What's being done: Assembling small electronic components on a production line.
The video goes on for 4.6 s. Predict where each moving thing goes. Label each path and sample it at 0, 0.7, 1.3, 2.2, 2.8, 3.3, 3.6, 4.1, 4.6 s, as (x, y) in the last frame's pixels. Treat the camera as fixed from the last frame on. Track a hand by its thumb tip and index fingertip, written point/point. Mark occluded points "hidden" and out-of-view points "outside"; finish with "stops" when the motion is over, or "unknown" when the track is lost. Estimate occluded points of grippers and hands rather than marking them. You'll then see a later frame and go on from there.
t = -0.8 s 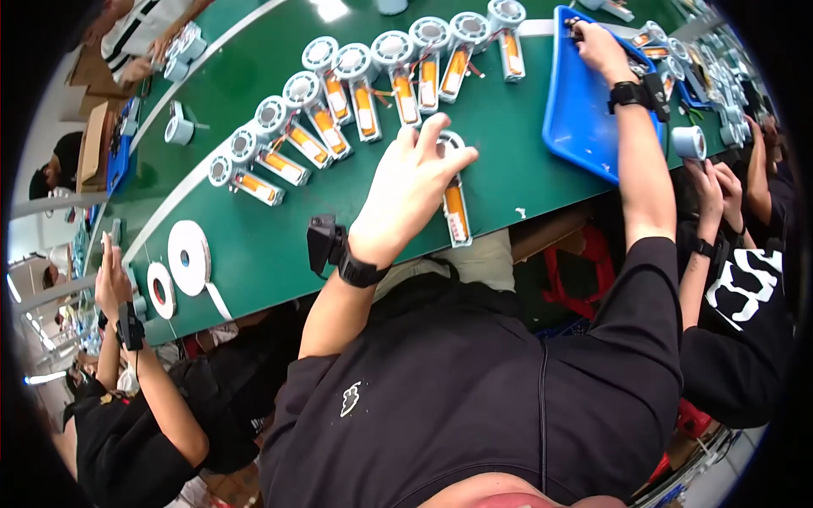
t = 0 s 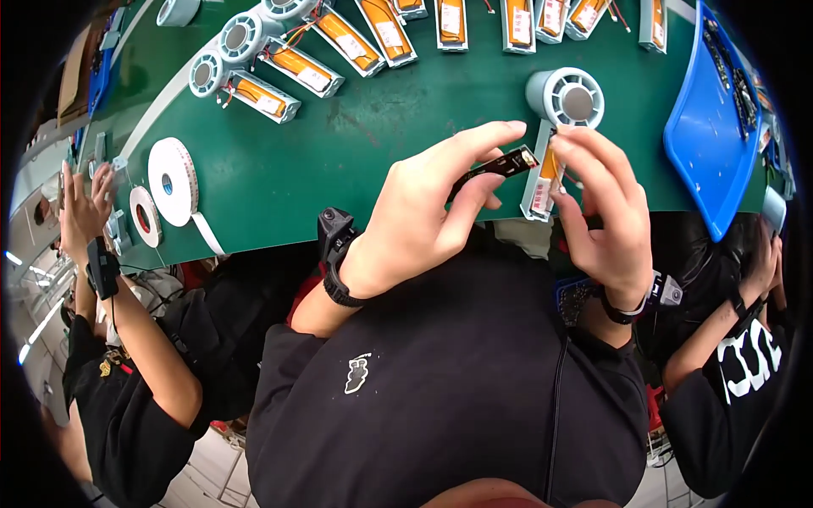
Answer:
small black circuit board: (498, 166) (510, 141) (510, 127) (521, 154) (510, 131) (531, 136) (489, 132) (503, 131) (525, 133)
left hand: (487, 182)/(515, 135) (510, 143)/(534, 113) (512, 131)/(539, 106) (530, 165)/(545, 132) (524, 148)/(549, 111) (537, 160)/(563, 126) (509, 152)/(529, 117) (524, 152)/(543, 120) (535, 149)/(557, 114)
right hand: (569, 185)/(567, 154) (557, 173)/(552, 160) (541, 179)/(534, 162) (550, 140)/(561, 131) (571, 149)/(578, 135) (561, 146)/(565, 128) (532, 143)/(541, 114) (548, 144)/(563, 114) (563, 141)/(579, 109)

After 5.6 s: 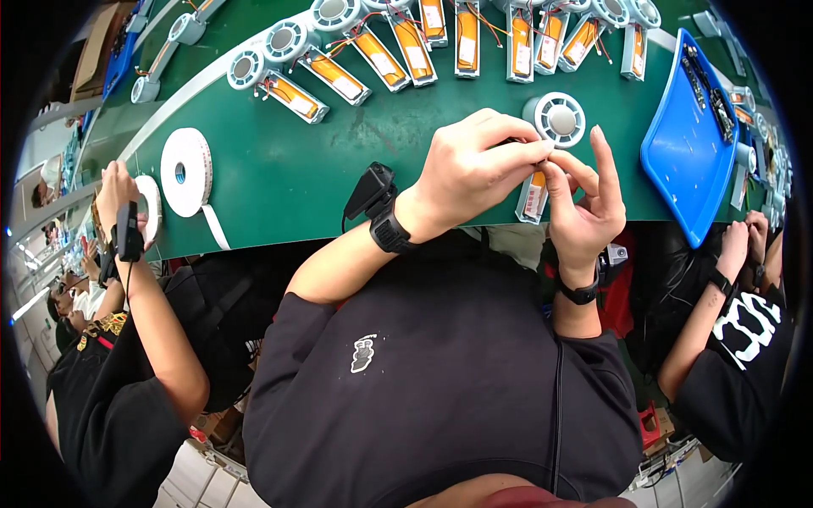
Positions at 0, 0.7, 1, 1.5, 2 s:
small black circuit board: hidden (500, 149) (519, 157) (520, 148) (519, 118)
left hand: (530, 166)/(549, 145) (501, 155)/(521, 130) (515, 167)/(540, 145) (526, 184)/(558, 164) (524, 180)/(550, 157)
right hand: (548, 163)/(591, 125) (564, 164)/(565, 163) (553, 153)/(558, 146) (555, 154)/(558, 144) (548, 171)/(547, 158)

